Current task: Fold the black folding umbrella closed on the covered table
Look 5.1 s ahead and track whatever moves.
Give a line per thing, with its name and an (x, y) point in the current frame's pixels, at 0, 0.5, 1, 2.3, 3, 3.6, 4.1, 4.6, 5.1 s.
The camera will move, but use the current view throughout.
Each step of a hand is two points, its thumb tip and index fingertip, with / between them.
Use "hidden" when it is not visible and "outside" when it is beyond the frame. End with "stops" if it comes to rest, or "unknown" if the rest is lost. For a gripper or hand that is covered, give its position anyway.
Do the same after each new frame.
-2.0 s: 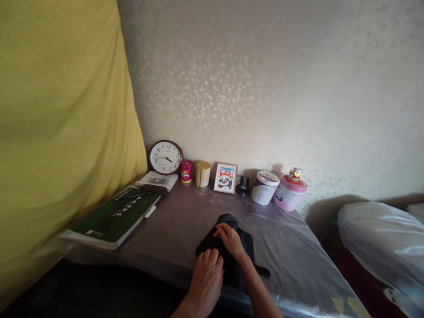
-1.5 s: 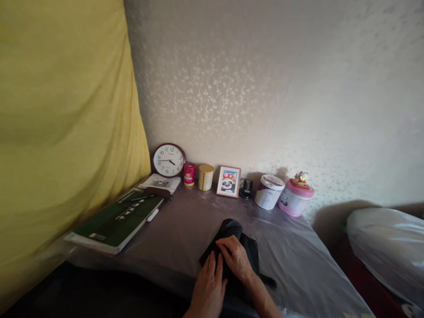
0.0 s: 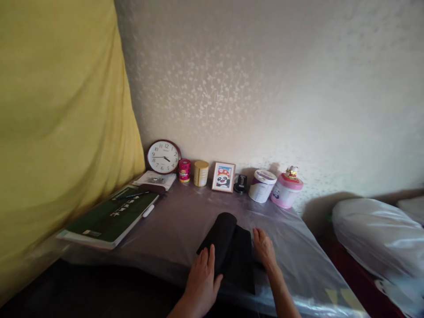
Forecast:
left hand: (216, 275)/(213, 247) (207, 280)/(213, 247) (208, 272)/(208, 243) (208, 278)/(210, 254) (204, 282)/(218, 251) (205, 284)/(216, 249) (207, 277)/(214, 246) (209, 270)/(210, 241) (206, 270)/(207, 241)

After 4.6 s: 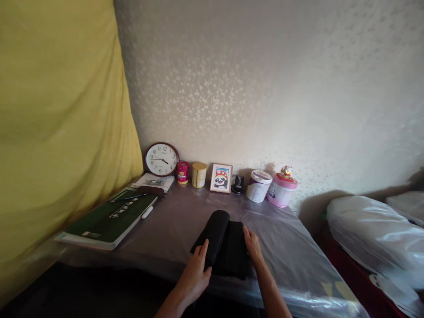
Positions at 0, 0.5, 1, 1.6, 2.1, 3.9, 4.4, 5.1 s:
black folding umbrella: (217, 242) (216, 242) (217, 243) (215, 244) (214, 243) (224, 237) (210, 237) (216, 242)
left hand: (208, 266)/(208, 238) (205, 267)/(206, 239) (204, 275)/(209, 245) (205, 276)/(203, 251) (202, 280)/(210, 249) (203, 268)/(199, 247) (201, 263)/(199, 263) (205, 271)/(200, 254)
right hand: (245, 226)/(241, 235) (245, 229)/(242, 239) (231, 215)/(228, 221) (217, 218)/(215, 217) (209, 232)/(204, 234) unknown

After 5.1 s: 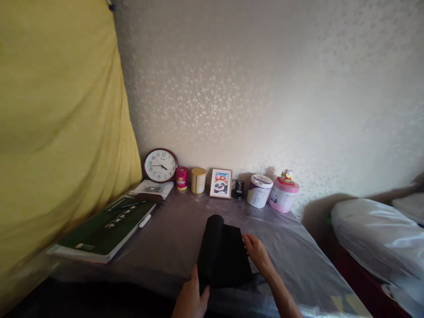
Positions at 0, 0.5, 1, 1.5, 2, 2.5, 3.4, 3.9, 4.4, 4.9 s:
left hand: (204, 284)/(199, 265) (205, 284)/(199, 263) (204, 286)/(198, 261) (203, 283)/(205, 256) (198, 290)/(208, 255) (200, 289)/(208, 252) (199, 296)/(204, 253) (196, 294)/(206, 256) (196, 292)/(204, 259) (197, 290)/(211, 256)
right hand: (244, 235)/(239, 238) (235, 236)/(233, 237) (212, 227)/(212, 223) (209, 232)/(205, 234) (206, 243)/(200, 245) (214, 217)/(210, 217) (233, 236)/(232, 241) (219, 230)/(220, 226) (209, 232)/(206, 237) (207, 238)/(202, 242)

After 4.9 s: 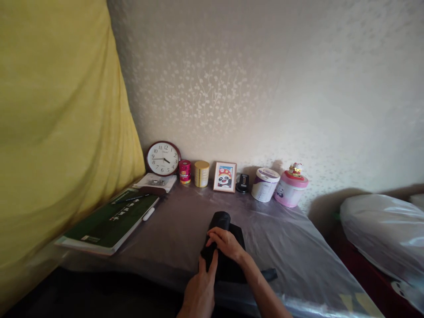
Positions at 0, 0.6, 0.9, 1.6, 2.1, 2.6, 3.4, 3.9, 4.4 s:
left hand: (201, 284)/(215, 251) (200, 282)/(208, 254) (201, 282)/(207, 253) (203, 279)/(205, 251) (203, 281)/(206, 251) (204, 281)/(205, 255) (204, 281)/(209, 251) stops
right hand: (211, 234)/(206, 237) (217, 224)/(211, 223) (229, 211)/(226, 210) (238, 232)/(237, 234) (225, 224)/(223, 223) (216, 225)/(211, 228) (212, 243)/(205, 242) (216, 215)/(211, 214) (215, 226)/(208, 224)

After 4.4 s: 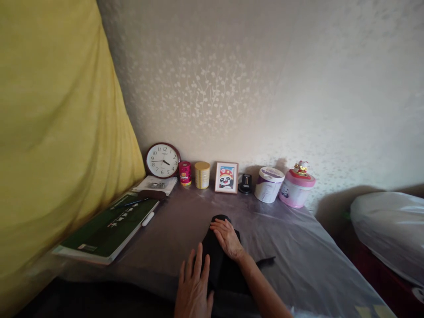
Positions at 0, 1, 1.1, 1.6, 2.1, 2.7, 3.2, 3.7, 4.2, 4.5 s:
black folding umbrella: (219, 254) (217, 252) (218, 258) (226, 256) (225, 254) (227, 257) (223, 252) (220, 252) stops
left hand: (205, 287)/(209, 256) (201, 299)/(208, 252) (202, 298)/(204, 250) (209, 294)/(203, 246) (214, 298)/(210, 255) (214, 307)/(216, 260) (206, 302)/(213, 257) (205, 294)/(204, 252) (205, 296)/(204, 253) (202, 300)/(205, 255)
right hand: (216, 231)/(208, 229) (229, 238)/(226, 229) (241, 234)/(238, 228) unknown

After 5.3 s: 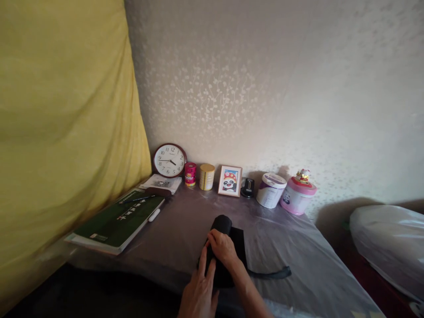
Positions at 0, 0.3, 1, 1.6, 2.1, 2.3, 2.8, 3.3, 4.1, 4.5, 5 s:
left hand: (210, 291)/(214, 259) (201, 290)/(214, 256) (201, 287)/(213, 252) (203, 285)/(212, 251) (202, 288)/(211, 251) (203, 288)/(210, 253) (206, 286)/(206, 255) (207, 284)/(213, 256) (200, 287)/(211, 253) (202, 284)/(211, 252) (203, 283)/(210, 251)
right hand: (210, 234)/(207, 241) (210, 243)/(203, 245) (231, 216)/(228, 215) (237, 240)/(237, 238) (222, 230)/(222, 224) (217, 231)/(217, 226) (211, 235)/(207, 238) (210, 236)/(207, 240) (213, 222)/(207, 226) (245, 227)/(240, 229) (233, 241)/(234, 237)

